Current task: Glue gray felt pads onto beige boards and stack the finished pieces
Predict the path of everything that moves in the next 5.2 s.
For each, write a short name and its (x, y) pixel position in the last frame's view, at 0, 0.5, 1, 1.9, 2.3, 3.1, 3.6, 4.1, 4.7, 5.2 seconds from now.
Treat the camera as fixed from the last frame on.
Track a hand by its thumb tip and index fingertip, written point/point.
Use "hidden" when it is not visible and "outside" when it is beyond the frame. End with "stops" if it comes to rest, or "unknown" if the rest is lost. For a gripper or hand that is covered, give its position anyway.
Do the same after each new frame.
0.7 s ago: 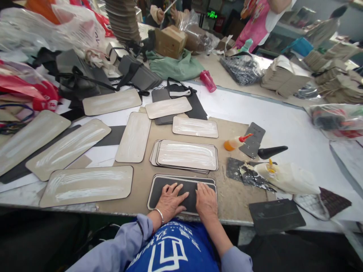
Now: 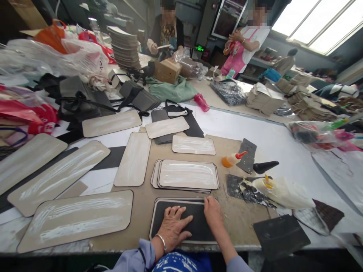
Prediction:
glue-coated beige board: (188, 175) (187, 175) (189, 176) (191, 218) (193, 218) (222, 185) (208, 171) (192, 175) (197, 176) (171, 176)
plain beige board: hidden hidden hidden hidden hidden (224, 211) (188, 221) (188, 221) (185, 225) (197, 216)
left hand: (191, 237)/(193, 219) (159, 183)/(159, 178) (159, 180)/(159, 176) (154, 229)/(154, 230) (154, 235)/(161, 231) (173, 195)/(172, 191) (173, 172)/(169, 168) (162, 180)/(163, 178) (173, 177)/(173, 173) unknown
right hand: (207, 199)/(206, 204) (220, 185)/(217, 183) (218, 180)/(216, 182) (228, 230)/(226, 232) (228, 229)/(227, 231) (266, 204)/(264, 204) (247, 182)/(246, 183) (224, 187)/(221, 188) (215, 217)/(215, 214) (219, 195)/(218, 196)

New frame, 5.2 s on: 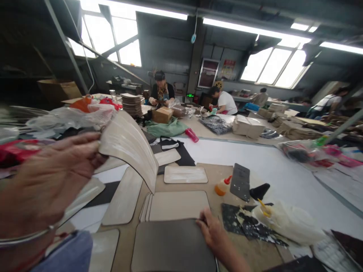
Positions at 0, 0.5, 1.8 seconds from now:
glue-coated beige board: (154, 203) (67, 192) (185, 270)
plain beige board: (173, 246) (184, 212) (185, 210)
right hand: (200, 223)/(200, 224) (211, 196)/(209, 196) (225, 260)/(220, 260)

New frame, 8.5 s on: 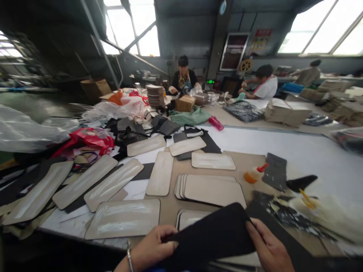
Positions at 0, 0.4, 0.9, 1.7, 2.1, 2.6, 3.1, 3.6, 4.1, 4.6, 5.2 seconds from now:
gray felt pad: (210, 238) (199, 266) (217, 244) (212, 239) (210, 240) (204, 237) (208, 238) stops
left hand: (177, 247)/(181, 246) (171, 239)/(172, 241) (188, 226)/(183, 233) (184, 223)/(181, 229) (183, 222)/(180, 228) (177, 221)/(176, 227) (177, 222)/(175, 225) (176, 222)/(172, 223) (174, 223)/(172, 223) (172, 221)/(172, 221) (207, 238)/(206, 219)

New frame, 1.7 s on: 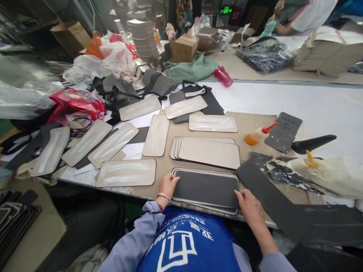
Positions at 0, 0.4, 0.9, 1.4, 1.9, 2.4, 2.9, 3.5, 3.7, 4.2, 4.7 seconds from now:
left hand: (178, 178)/(176, 182) (178, 177)/(175, 181) (172, 176)/(171, 180) (172, 176)/(170, 179) (171, 176)/(168, 177) (170, 177)/(168, 177) (168, 176)/(168, 176) (198, 189)/(199, 175) (198, 189)/(199, 175) (187, 181)/(182, 168) (164, 175)/(166, 172)
right hand: (237, 192)/(240, 198) (237, 190)/(239, 197) (232, 187)/(233, 193) (231, 185)/(234, 193) (229, 185)/(233, 194) (229, 186)/(233, 193) (229, 186)/(233, 193) (230, 187)/(234, 191) (236, 184)/(236, 182) (209, 184)/(212, 172) (223, 182)/(224, 171)

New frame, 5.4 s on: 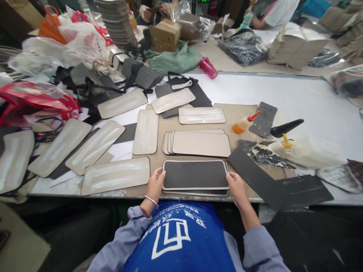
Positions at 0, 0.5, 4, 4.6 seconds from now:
glue-coated beige board: (116, 175) (116, 175) (122, 175) (198, 176)
left hand: (166, 172)/(164, 168) (167, 172)/(167, 169) (95, 184)/(93, 183) (166, 179)/(164, 176)
right hand: (226, 174)/(224, 173) (223, 175)/(221, 175) (164, 166)/(164, 167) (233, 173)/(232, 176)

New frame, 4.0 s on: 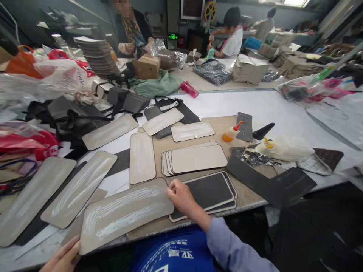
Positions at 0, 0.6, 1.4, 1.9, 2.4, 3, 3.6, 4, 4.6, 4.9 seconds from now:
gray felt pad: (254, 180) (254, 180) (254, 179) (228, 187) (216, 202) (208, 194) (205, 193) stops
glue-coated beige board: (126, 213) (205, 192) (205, 192) (191, 189) (191, 189) (191, 189) hidden hidden hidden hidden
left hand: (91, 234)/(88, 234) (174, 204)/(171, 201) (175, 203)/(171, 202) (205, 190)/(203, 183) (192, 198)/(189, 188) (180, 198)/(178, 205) (177, 200)/(176, 206) stops
right hand: (170, 190)/(171, 191) (236, 181)/(236, 184) (239, 176)/(238, 173) (226, 200)/(219, 192) unknown

